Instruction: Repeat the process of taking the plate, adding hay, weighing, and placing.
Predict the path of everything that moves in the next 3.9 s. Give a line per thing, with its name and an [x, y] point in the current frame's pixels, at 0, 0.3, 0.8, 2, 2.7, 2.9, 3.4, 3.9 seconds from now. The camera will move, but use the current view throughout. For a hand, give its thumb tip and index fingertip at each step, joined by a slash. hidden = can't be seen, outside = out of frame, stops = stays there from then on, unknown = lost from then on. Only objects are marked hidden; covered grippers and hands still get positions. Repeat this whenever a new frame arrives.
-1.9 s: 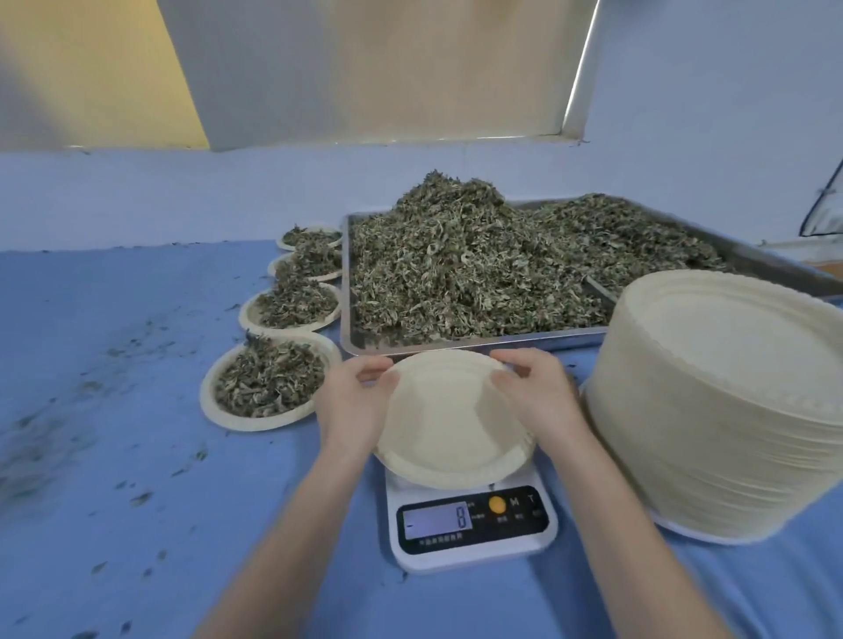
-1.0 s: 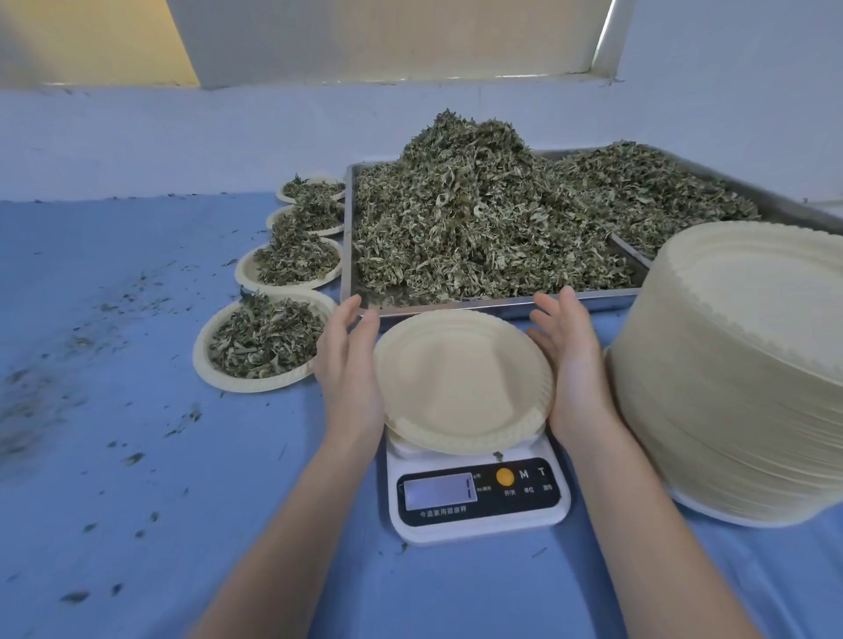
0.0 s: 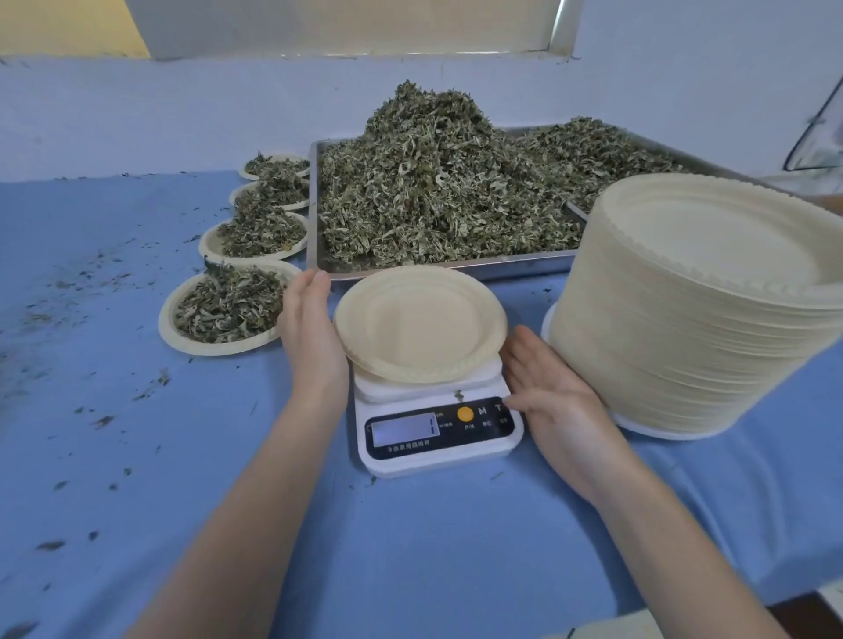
handful of dried hay: hidden hidden hidden [389, 213] [380, 181] [392, 195] [415, 311] [419, 316]
left hand: [315, 276]/[319, 267] [316, 288]/[312, 281] [337, 286]/[318, 269] [368, 221]/[372, 182] [359, 140]/[387, 162] [374, 169]/[395, 182] [372, 224]/[390, 215] [402, 215]/[401, 191]
right hand: [505, 406]/[508, 327] [495, 411]/[496, 320] [498, 344]/[516, 302] [382, 221]/[385, 191] [372, 171]/[364, 135] [374, 190]/[366, 147] [404, 235]/[398, 227] [408, 227]/[402, 198]

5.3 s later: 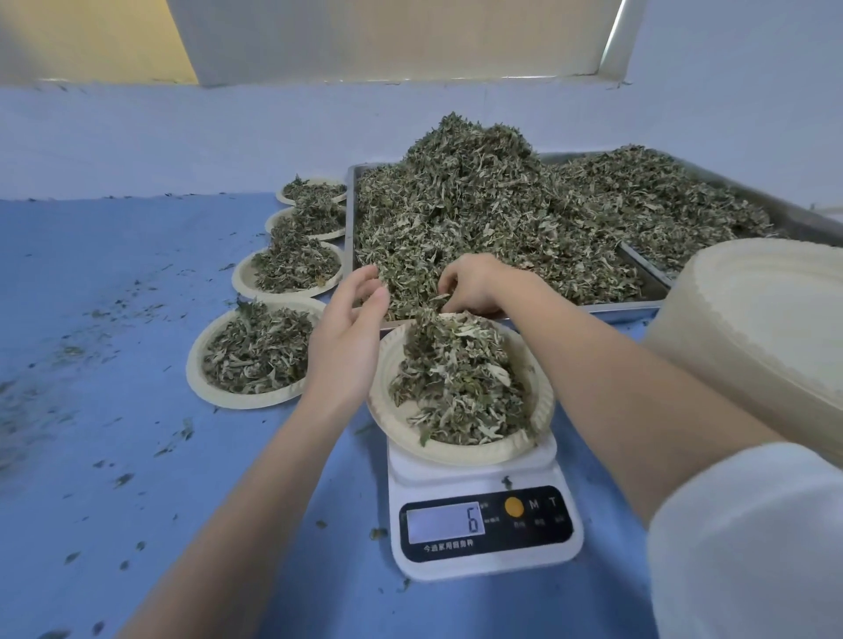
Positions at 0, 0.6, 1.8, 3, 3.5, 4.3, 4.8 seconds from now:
beige paper plate: [461, 389] [461, 389] [461, 389] [463, 388] [339, 312] [197, 472] [216, 530]
handful of dried hay: [457, 378] [457, 378] [457, 378] [460, 379] [341, 300] [196, 461] [214, 522]
pinch of dried hay: [445, 300] [454, 276] hidden hidden hidden hidden hidden
left hand: [378, 285]/[381, 259] [393, 293]/[387, 265] [389, 328]/[378, 301] [386, 344]/[376, 316] [243, 287]/[239, 253] [104, 459]/[110, 400] [106, 529]/[108, 462]
right hand: [440, 310]/[435, 297] [463, 273]/[448, 262] [521, 274]/[499, 285] [492, 316]/[495, 295] [392, 187]/[383, 193] [268, 385]/[241, 412] [280, 443]/[284, 425]

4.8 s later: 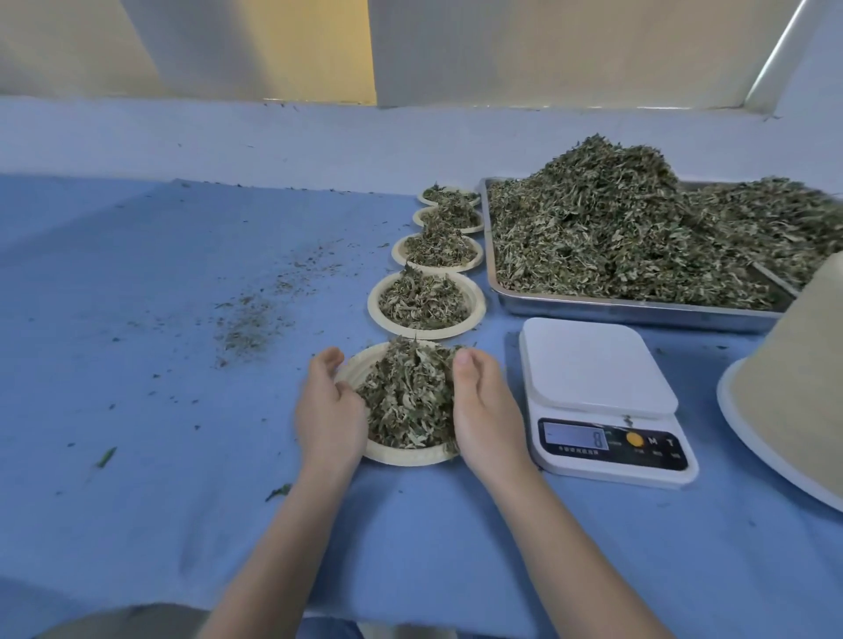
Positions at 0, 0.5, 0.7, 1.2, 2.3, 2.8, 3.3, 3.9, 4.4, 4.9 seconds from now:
beige paper plate: outside outside outside outside [764, 239] [591, 346] [595, 351] stops
handful of dried hay: [408, 394] [428, 387] stops
left hand: [332, 388]/[333, 348] [454, 294]/[467, 261] [612, 227]/[625, 209] outside [684, 191]/[692, 208] [533, 311]/[538, 309] [536, 298]/[520, 297] [552, 278]/[547, 267] [581, 290]/[585, 277] [583, 300]/[585, 279]
right hand: [460, 349]/[452, 347] [498, 286]/[489, 270] [631, 215]/[597, 207] outside [784, 194]/[778, 216] [623, 308]/[611, 323] [628, 289]/[640, 289] [637, 277]/[631, 287] [653, 383]/[683, 327] [650, 441]/[697, 354]

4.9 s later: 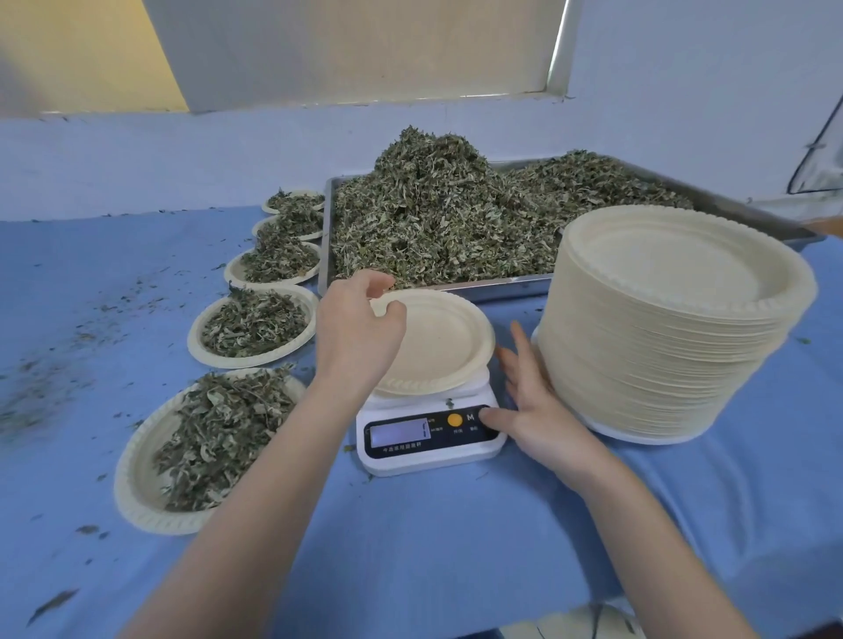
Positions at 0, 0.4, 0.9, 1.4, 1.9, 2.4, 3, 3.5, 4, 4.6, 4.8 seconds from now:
handful of dried hay: hidden hidden hidden [390, 283] [383, 227] [411, 325] [414, 336] stops
left hand: [388, 297]/[390, 275] [386, 298]/[388, 273] [382, 264]/[380, 240] [365, 263]/[370, 260] [377, 231]/[390, 222] [371, 300]/[377, 299] [384, 260]/[402, 249] [369, 259]/[377, 232] [368, 268]/[385, 266] [363, 265]/[360, 273] [377, 268]/[384, 281]
right hand: [476, 415]/[504, 324] [472, 409]/[507, 312] [443, 253]/[470, 216] [397, 274]/[390, 268] [376, 230]/[379, 218] [400, 309]/[395, 289] [382, 274]/[372, 265] [430, 249]/[466, 237] [396, 263]/[407, 269] [388, 273]/[405, 289] [383, 265]/[382, 280]

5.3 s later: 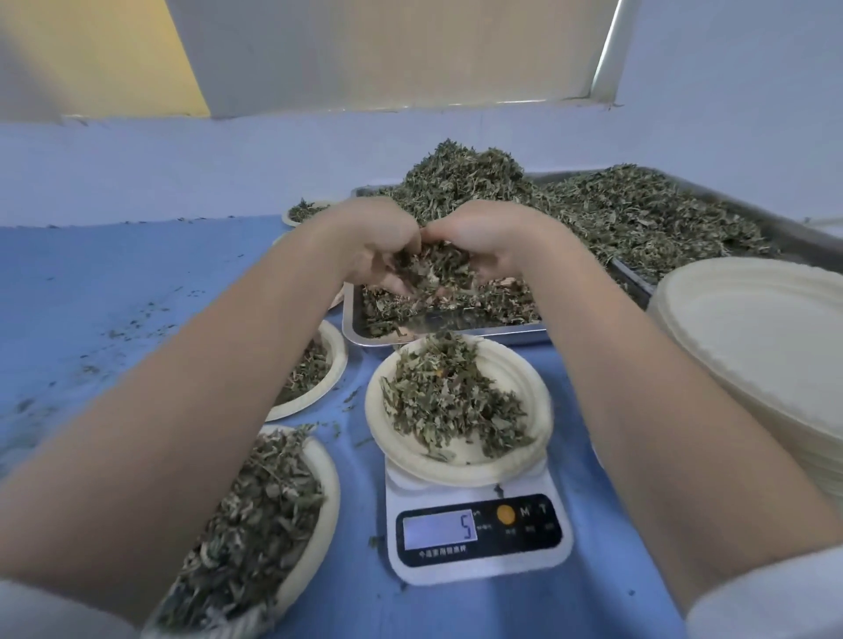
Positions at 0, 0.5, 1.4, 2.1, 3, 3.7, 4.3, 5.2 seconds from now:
handful of dried hay: [437, 270] [447, 335] hidden hidden hidden hidden hidden hidden
pinch of dried hay: hidden hidden [458, 317] [457, 244] hidden hidden hidden hidden
pinch of dried hay: hidden hidden hidden hidden hidden [445, 374] [438, 366] [458, 222]
left hand: [411, 257]/[418, 257] [407, 305]/[418, 280] [419, 319]/[426, 279] [392, 269]/[412, 254] [385, 276]/[389, 253] [377, 318]/[383, 285] [357, 326]/[360, 288] [379, 334]/[386, 297]
right hand: [417, 242]/[425, 261] [438, 280]/[474, 279] [425, 323]/[442, 300] [435, 258]/[430, 241] [384, 274]/[414, 232] [434, 394]/[421, 356] [422, 387]/[409, 352] [438, 239]/[432, 217]

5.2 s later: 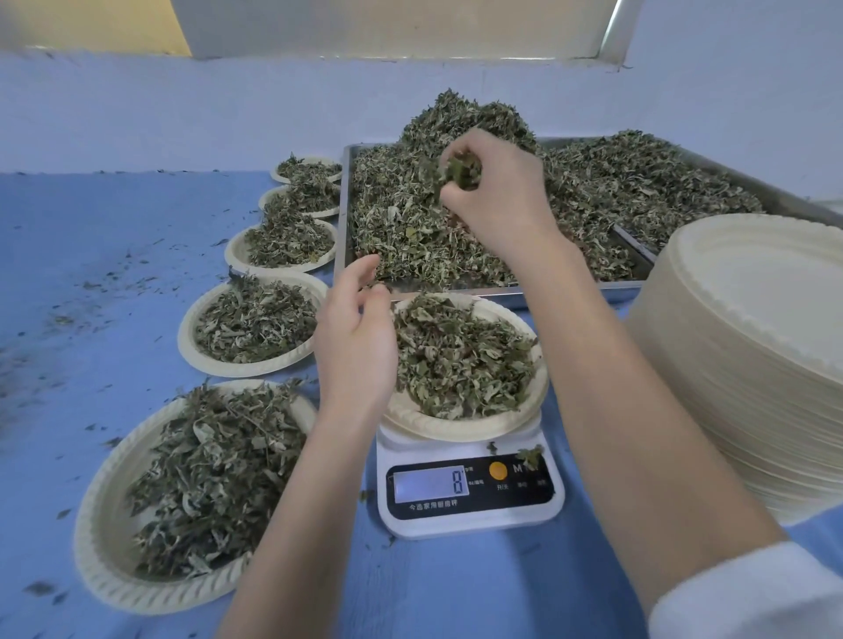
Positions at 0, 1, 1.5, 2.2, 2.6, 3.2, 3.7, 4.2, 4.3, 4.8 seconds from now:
beige paper plate: [460, 366] [457, 359] [225, 268] [149, 190] [195, 184] [224, 169] stops
handful of dried hay: [461, 357] [456, 351] [220, 253] [148, 183] [195, 178] [226, 163] stops
left hand: [373, 285]/[381, 247] [378, 293]/[373, 270] [122, 234]/[133, 199] [51, 180]/[41, 165] [121, 189]/[127, 205] [122, 202]/[130, 203] [143, 145]/[154, 149] [456, 149]/[474, 176] [551, 174]/[555, 195] [679, 252]/[697, 258]
right hand: [438, 188]/[432, 164] [508, 262]/[511, 257] [250, 131]/[267, 158] [199, 194]/[204, 199] [205, 209]/[205, 197] [214, 182]/[225, 186] [118, 121]/[125, 141] [448, 71]/[434, 122] [551, 91]/[523, 141] [739, 232]/[725, 214]

